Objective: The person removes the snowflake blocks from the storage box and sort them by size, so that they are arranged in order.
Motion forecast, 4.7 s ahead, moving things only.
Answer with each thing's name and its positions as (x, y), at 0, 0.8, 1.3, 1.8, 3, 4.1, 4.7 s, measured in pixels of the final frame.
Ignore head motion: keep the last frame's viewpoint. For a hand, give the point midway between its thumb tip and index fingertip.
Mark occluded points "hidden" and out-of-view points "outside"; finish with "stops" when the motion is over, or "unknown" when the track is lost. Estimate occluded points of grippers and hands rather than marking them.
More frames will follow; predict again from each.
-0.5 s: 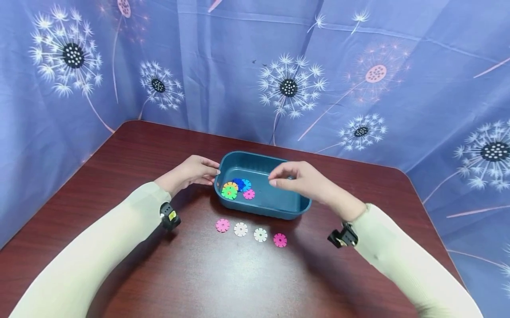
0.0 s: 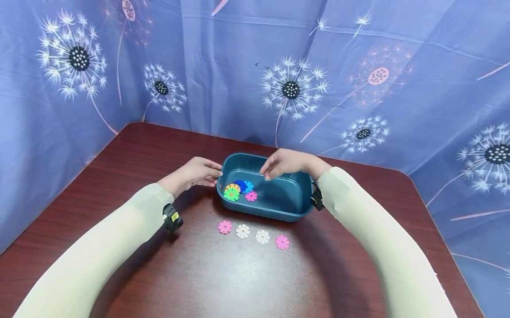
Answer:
small pink snowflake block: (251, 196) (251, 196) (249, 190) (252, 178) (298, 233) (303, 245) (303, 245)
right hand: (265, 177) (253, 192) (253, 190) (256, 175) (303, 232) (308, 243) (307, 242)

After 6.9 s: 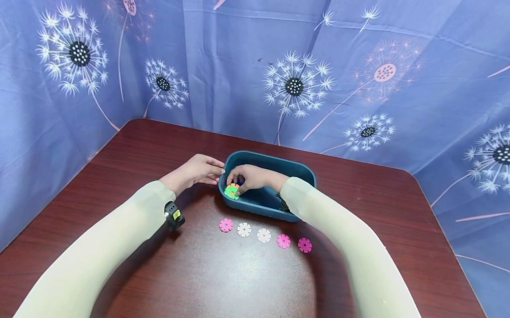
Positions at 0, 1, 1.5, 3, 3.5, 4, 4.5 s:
large green snowflake block: (232, 192) (261, 170) (289, 184) (331, 248) stops
right hand: (234, 189) (266, 165) (297, 179) (337, 244) (335, 245) (339, 195) (293, 161)

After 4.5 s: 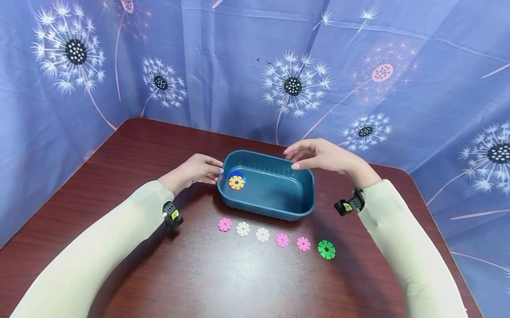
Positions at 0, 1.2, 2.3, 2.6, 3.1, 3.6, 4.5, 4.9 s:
large yellow-orange snowflake block: (237, 183) (236, 183) (241, 173) (263, 168) (323, 195) (351, 241) (351, 253) (350, 254)
right hand: (291, 161) (238, 177) (246, 170) (268, 165) (330, 194) (360, 239) (355, 248) (353, 245)

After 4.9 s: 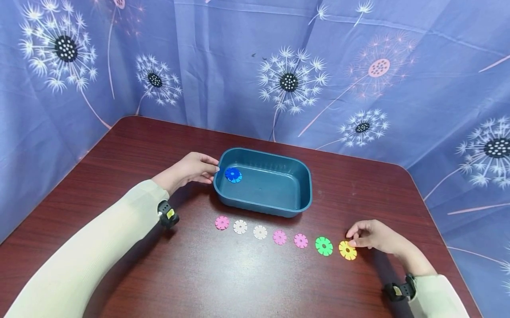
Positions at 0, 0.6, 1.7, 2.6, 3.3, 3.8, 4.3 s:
large dark blue snowflake block: (232, 174) (232, 174) (232, 174) (230, 176) (238, 167) (285, 173) (339, 218)
right hand: (351, 241) (337, 183) (245, 168) (233, 175) (242, 163) (293, 168) (347, 215)

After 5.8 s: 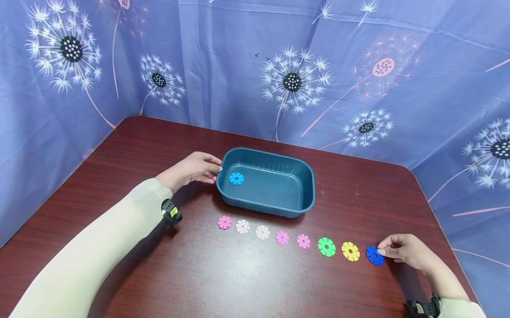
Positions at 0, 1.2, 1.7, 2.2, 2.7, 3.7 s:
light blue snowflake block: (237, 178) (237, 178) (237, 178) (237, 178) (236, 178) (259, 163)
right hand: (381, 252) (340, 176) (287, 155) (251, 165) (242, 174) (263, 159)

